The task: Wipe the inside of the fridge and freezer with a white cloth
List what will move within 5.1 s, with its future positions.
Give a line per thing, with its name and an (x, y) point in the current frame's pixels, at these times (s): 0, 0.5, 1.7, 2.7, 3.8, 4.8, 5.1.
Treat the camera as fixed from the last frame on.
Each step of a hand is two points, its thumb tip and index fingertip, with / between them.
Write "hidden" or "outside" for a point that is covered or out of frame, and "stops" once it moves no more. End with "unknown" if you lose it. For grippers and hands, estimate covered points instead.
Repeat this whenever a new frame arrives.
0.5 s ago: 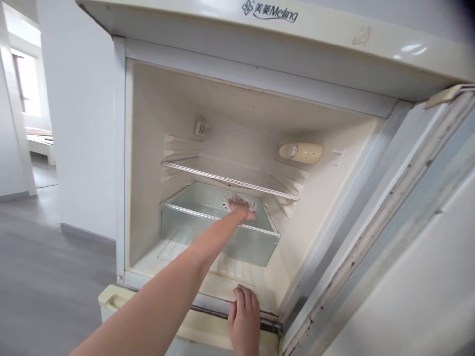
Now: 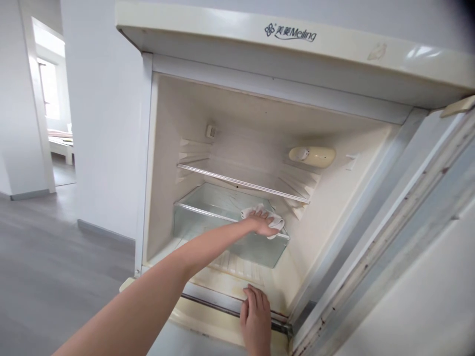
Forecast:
white cloth: (264, 220) (218, 201) (200, 201) (265, 221) (263, 202) (268, 223) (244, 216)
left hand: (281, 232)/(274, 217) (230, 207)/(227, 199) (209, 209)/(206, 197) (284, 235)/(277, 219) (277, 212)/(275, 206) (277, 240)/(282, 228) (253, 232)/(258, 219)

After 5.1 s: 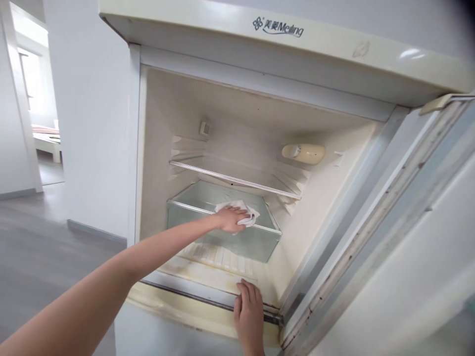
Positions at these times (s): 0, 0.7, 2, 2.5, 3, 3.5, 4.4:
white cloth: (237, 213) (190, 201) (173, 341) outside outside outside outside
left hand: (246, 228)/(251, 216) (199, 214)/(201, 200) (153, 292)/(182, 290) (165, 314)/(170, 322) (172, 345)/(182, 342) (180, 355)/(183, 355) (187, 305)/(193, 316)
right hand: (242, 295)/(237, 286) (241, 296)/(236, 287) (213, 284)/(211, 275) (202, 323)/(203, 320) (198, 323)/(197, 313) (215, 327)/(203, 322) (227, 321)/(213, 321)

